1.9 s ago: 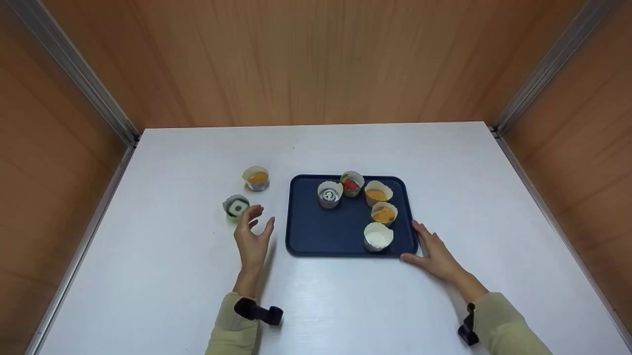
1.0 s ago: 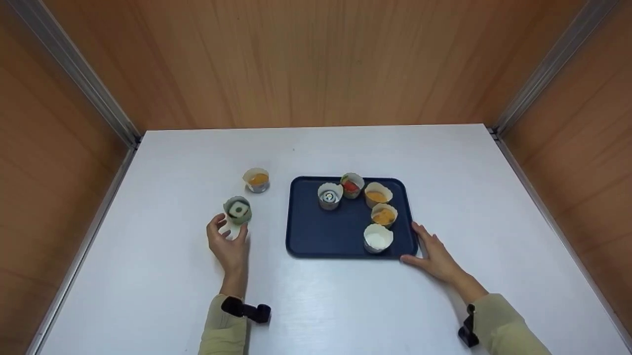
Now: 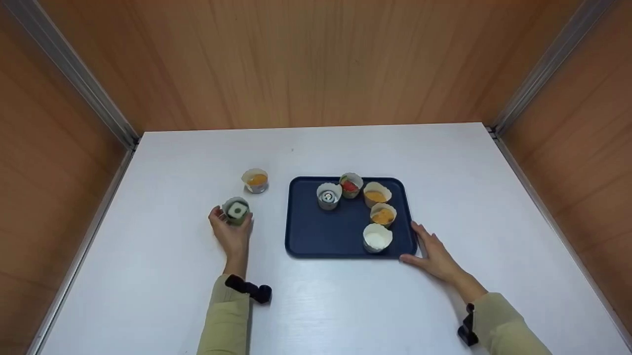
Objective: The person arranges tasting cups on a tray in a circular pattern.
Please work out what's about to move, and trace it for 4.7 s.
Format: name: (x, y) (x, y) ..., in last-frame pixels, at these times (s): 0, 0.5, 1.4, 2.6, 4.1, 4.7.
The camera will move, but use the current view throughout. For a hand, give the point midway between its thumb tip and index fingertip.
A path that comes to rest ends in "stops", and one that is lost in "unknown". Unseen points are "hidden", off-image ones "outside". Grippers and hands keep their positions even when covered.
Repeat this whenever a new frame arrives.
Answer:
green paper cup with white-topped cake: (236, 211) (236, 211) (238, 213) (274, 215) (318, 220) (328, 218)
left hand: (231, 211) (232, 211) (235, 213) (271, 215) (314, 219) (324, 217)

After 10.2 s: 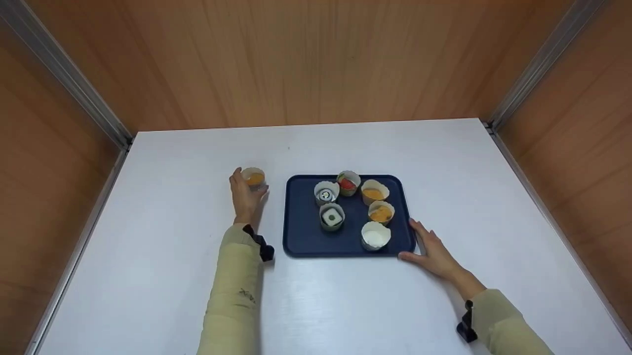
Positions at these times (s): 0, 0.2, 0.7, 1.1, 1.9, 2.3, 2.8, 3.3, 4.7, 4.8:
paper cup with orange-topped cake: (253, 178) (253, 179) (253, 178) (252, 179) (257, 181) (264, 187) (279, 196) (291, 206) (328, 235) (331, 236)
left hand: (249, 178) (248, 177) (248, 177) (247, 178) (252, 181) (261, 186) (274, 194) (287, 205) (325, 233) (327, 234)

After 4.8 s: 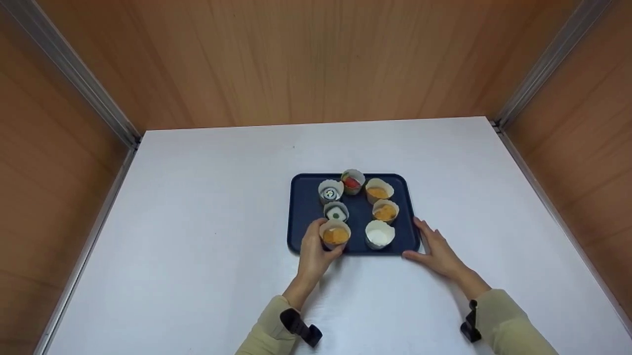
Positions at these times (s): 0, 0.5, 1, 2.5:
paper cup with orange-topped cake: (335, 235) (344, 236) (349, 236) (351, 236)
left hand: (331, 233) (341, 234) (345, 234) (340, 236)

